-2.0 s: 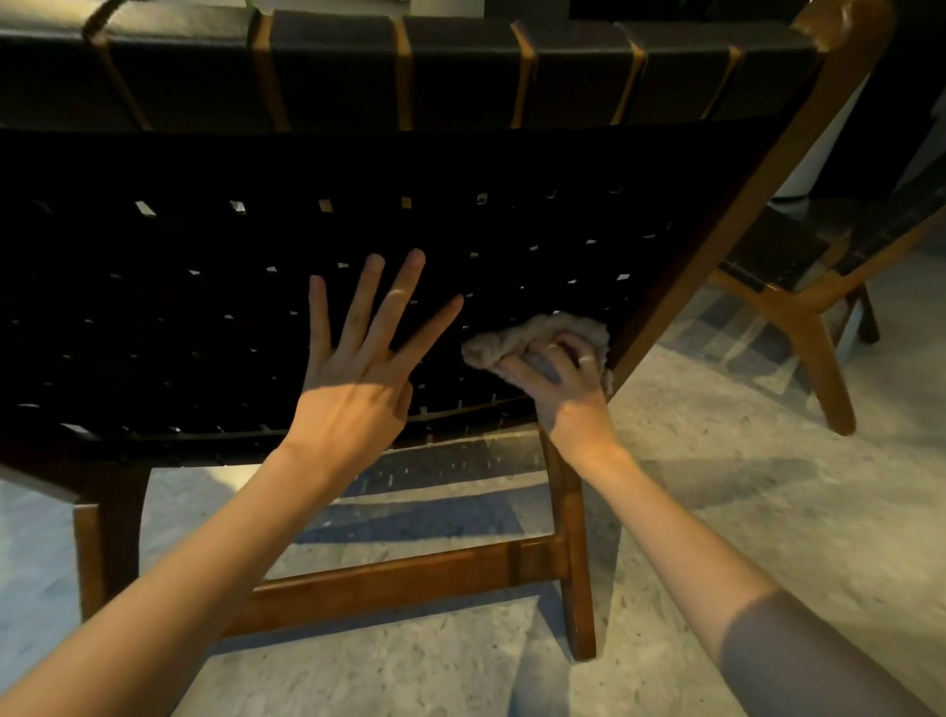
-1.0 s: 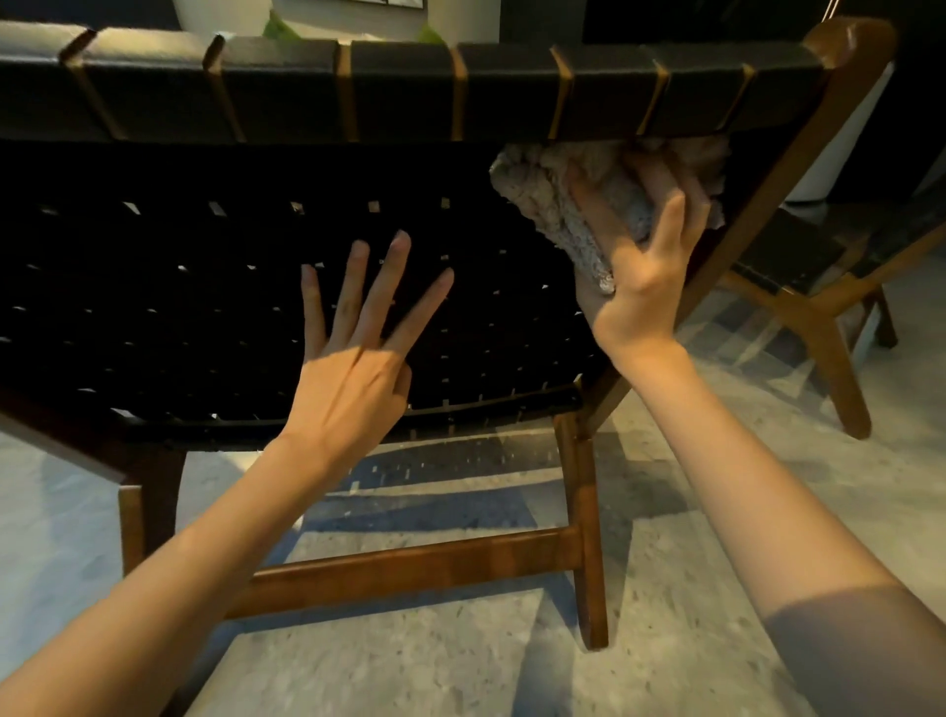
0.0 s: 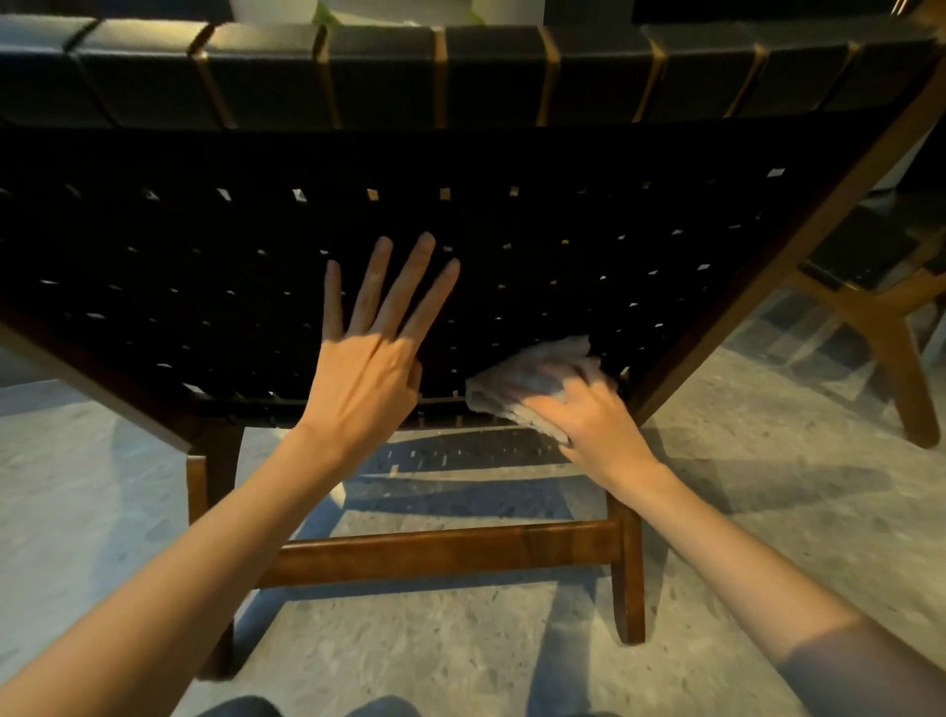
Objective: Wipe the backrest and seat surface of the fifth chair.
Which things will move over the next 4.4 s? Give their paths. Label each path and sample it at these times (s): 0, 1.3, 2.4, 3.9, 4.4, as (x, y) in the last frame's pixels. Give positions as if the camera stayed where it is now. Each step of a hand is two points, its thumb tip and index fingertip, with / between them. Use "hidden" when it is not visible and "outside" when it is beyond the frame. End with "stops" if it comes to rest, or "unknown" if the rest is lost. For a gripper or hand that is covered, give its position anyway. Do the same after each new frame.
gray cleaning cloth: (532, 381) (487, 397) (429, 207) (281, 206) (361, 374)
left hand: (401, 341)/(440, 257) (341, 348)/(363, 269) (251, 323)/(248, 202) (164, 348)/(141, 223) (188, 355)/(163, 245)
right hand: (558, 410)/(520, 379) (497, 407)/(473, 371) (457, 251)/(432, 239) (318, 237)/(260, 190) (368, 412)/(332, 369)

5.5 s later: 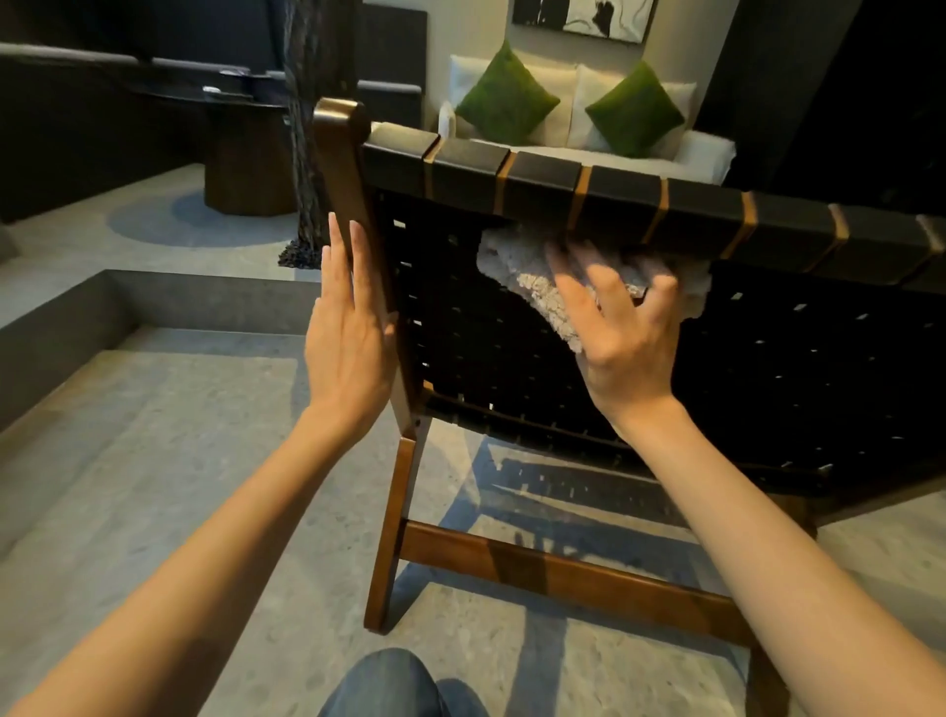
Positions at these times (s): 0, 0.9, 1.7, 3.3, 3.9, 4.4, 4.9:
gray cleaning cloth: (576, 278) (525, 426) (480, 301) (454, 328) (461, 406) (563, 436) (777, 487)
left hand: (402, 296)/(342, 225) (404, 296)/(350, 234) (397, 318)/(350, 233) (388, 371)/(362, 269) (402, 415)/(380, 325) (474, 458)/(468, 401) (604, 484)/(606, 446)
right hand: (594, 271)/(564, 240) (537, 446)/(506, 426) (490, 342)/(459, 299) (444, 366)/(438, 364) (453, 408)/(450, 396) (555, 457)/(551, 446) (789, 520)/(770, 485)

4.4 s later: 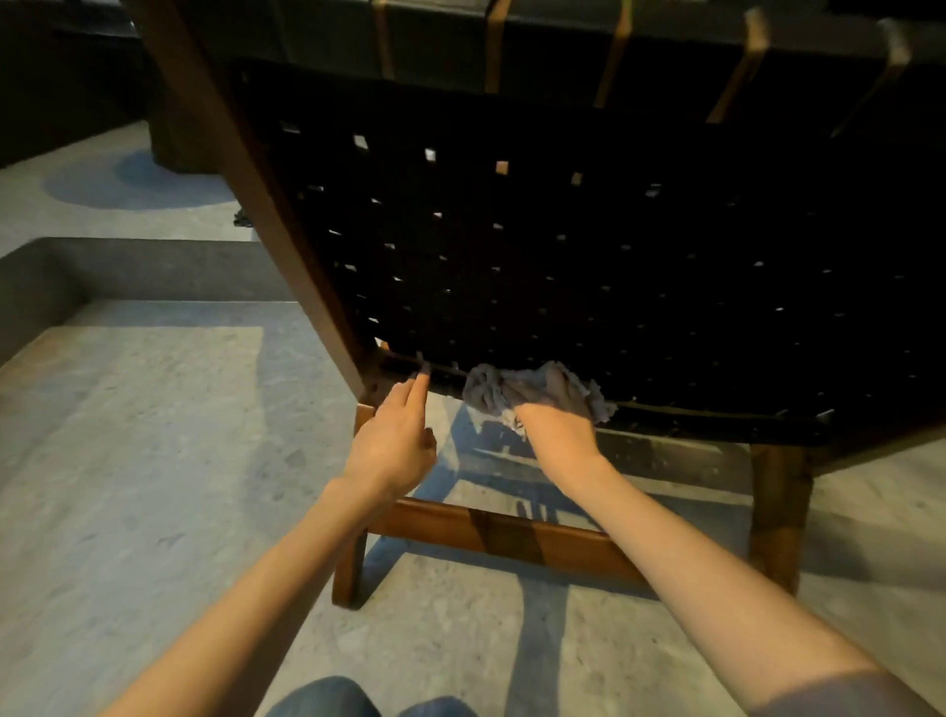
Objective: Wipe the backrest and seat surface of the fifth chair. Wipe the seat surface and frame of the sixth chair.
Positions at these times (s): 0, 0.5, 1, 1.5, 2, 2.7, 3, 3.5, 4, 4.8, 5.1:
gray cleaning cloth: (535, 393) (773, 439) (775, 442) (673, 485) hidden outside outside outside outside outside outside
left hand: (430, 423)/(421, 359) (580, 445)/(582, 403) (597, 459)/(613, 404) (638, 444)/(631, 405) unknown
right hand: (526, 417)/(522, 406) (785, 474)/(765, 436) (781, 458)/(768, 433) (732, 519)/(682, 451) unknown

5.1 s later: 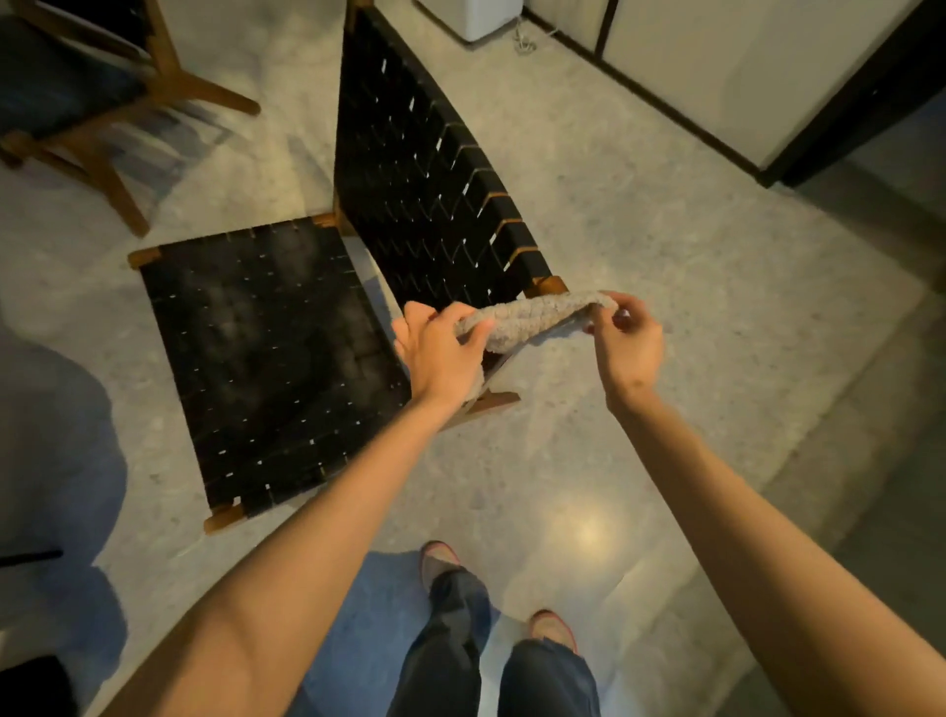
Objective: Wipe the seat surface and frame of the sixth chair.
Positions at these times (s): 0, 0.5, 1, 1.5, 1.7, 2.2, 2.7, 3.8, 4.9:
gray cleaning cloth: (529, 321) (523, 313) (494, 359) (449, 414) (443, 424) (427, 426) (406, 437) (227, 518) (367, 461)
left hand: (483, 320)/(476, 315) (509, 306)/(505, 303) (483, 352)/(481, 347) (441, 409)/(442, 406) (433, 420)/(436, 417) (403, 424)/(402, 423) (384, 451)/(378, 447) (220, 532)/(185, 546) (370, 466)/(335, 477)
right hand: (598, 303)/(596, 297) (543, 278)/(546, 271) (504, 352)/(533, 324) (454, 403)/(483, 378) (449, 411)/(472, 389) (440, 436)/(441, 417) (417, 450)/(409, 428) (247, 523)/(214, 518) (396, 463)/(373, 454)

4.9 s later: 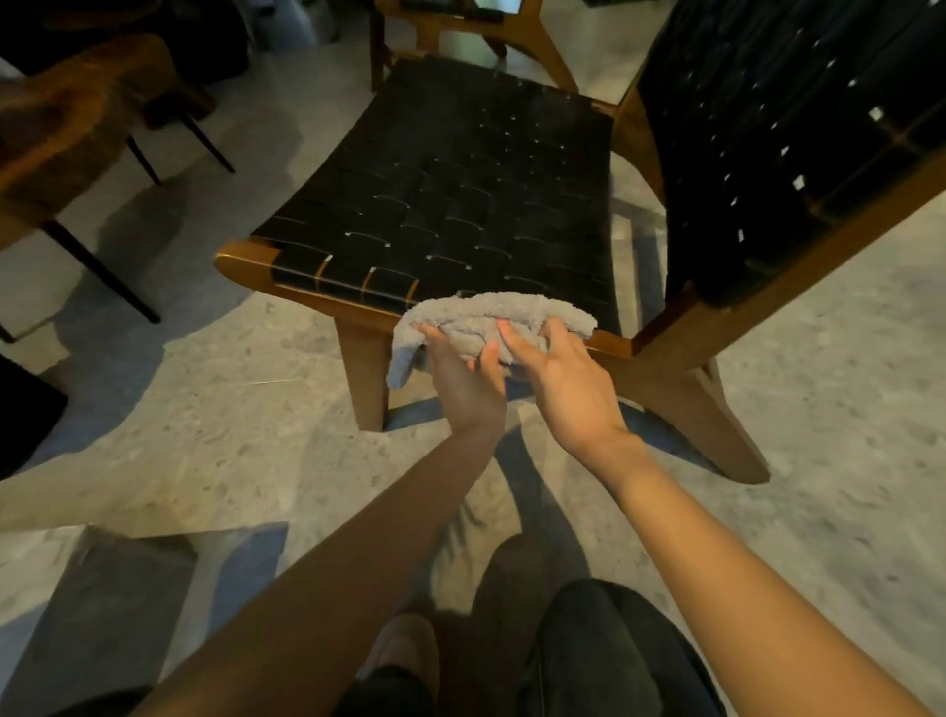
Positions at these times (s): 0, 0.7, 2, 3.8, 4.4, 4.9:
gray cleaning cloth: (485, 325) (510, 336) (682, 389) (633, 392) (380, 395) (351, 369)
left hand: (483, 338)/(421, 322) (495, 334)/(425, 320) (676, 410)/(654, 397) (586, 382)/(569, 381) (373, 367)/(355, 374) (323, 321)/(316, 318)
right hand: (525, 366)/(502, 314) (549, 379)/(538, 319) (704, 392)/(703, 402) (670, 376)/(678, 387) (408, 371)/(405, 369) (388, 344)/(401, 337)

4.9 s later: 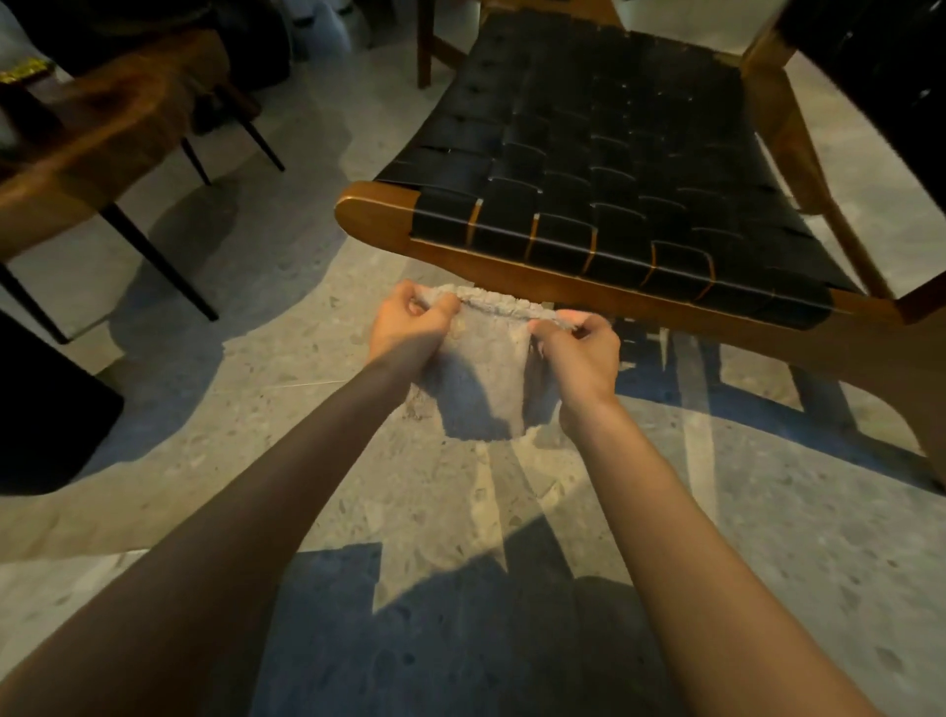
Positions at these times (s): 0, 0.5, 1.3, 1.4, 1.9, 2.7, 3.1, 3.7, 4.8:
gray cleaning cloth: (485, 352) (494, 336) (473, 419) (473, 420) (482, 402) (500, 340) (478, 415) (479, 421) (507, 361)
left hand: (453, 291)/(437, 290) (481, 302)/(467, 280) (462, 405)/(472, 392) (460, 411)/(467, 394) (462, 382)/(478, 376) (488, 317)/(474, 285) (464, 407)/(471, 402) (470, 403)/(467, 379) (500, 350)/(474, 308)
right hand: (535, 319)/(556, 309) (523, 304)/(513, 312) (481, 408)/(478, 398) (478, 413)/(475, 405) (489, 387)/(486, 392) (519, 326)/(514, 354) (485, 411)/(484, 422) (484, 402)/(480, 405) (524, 337)/(513, 356)

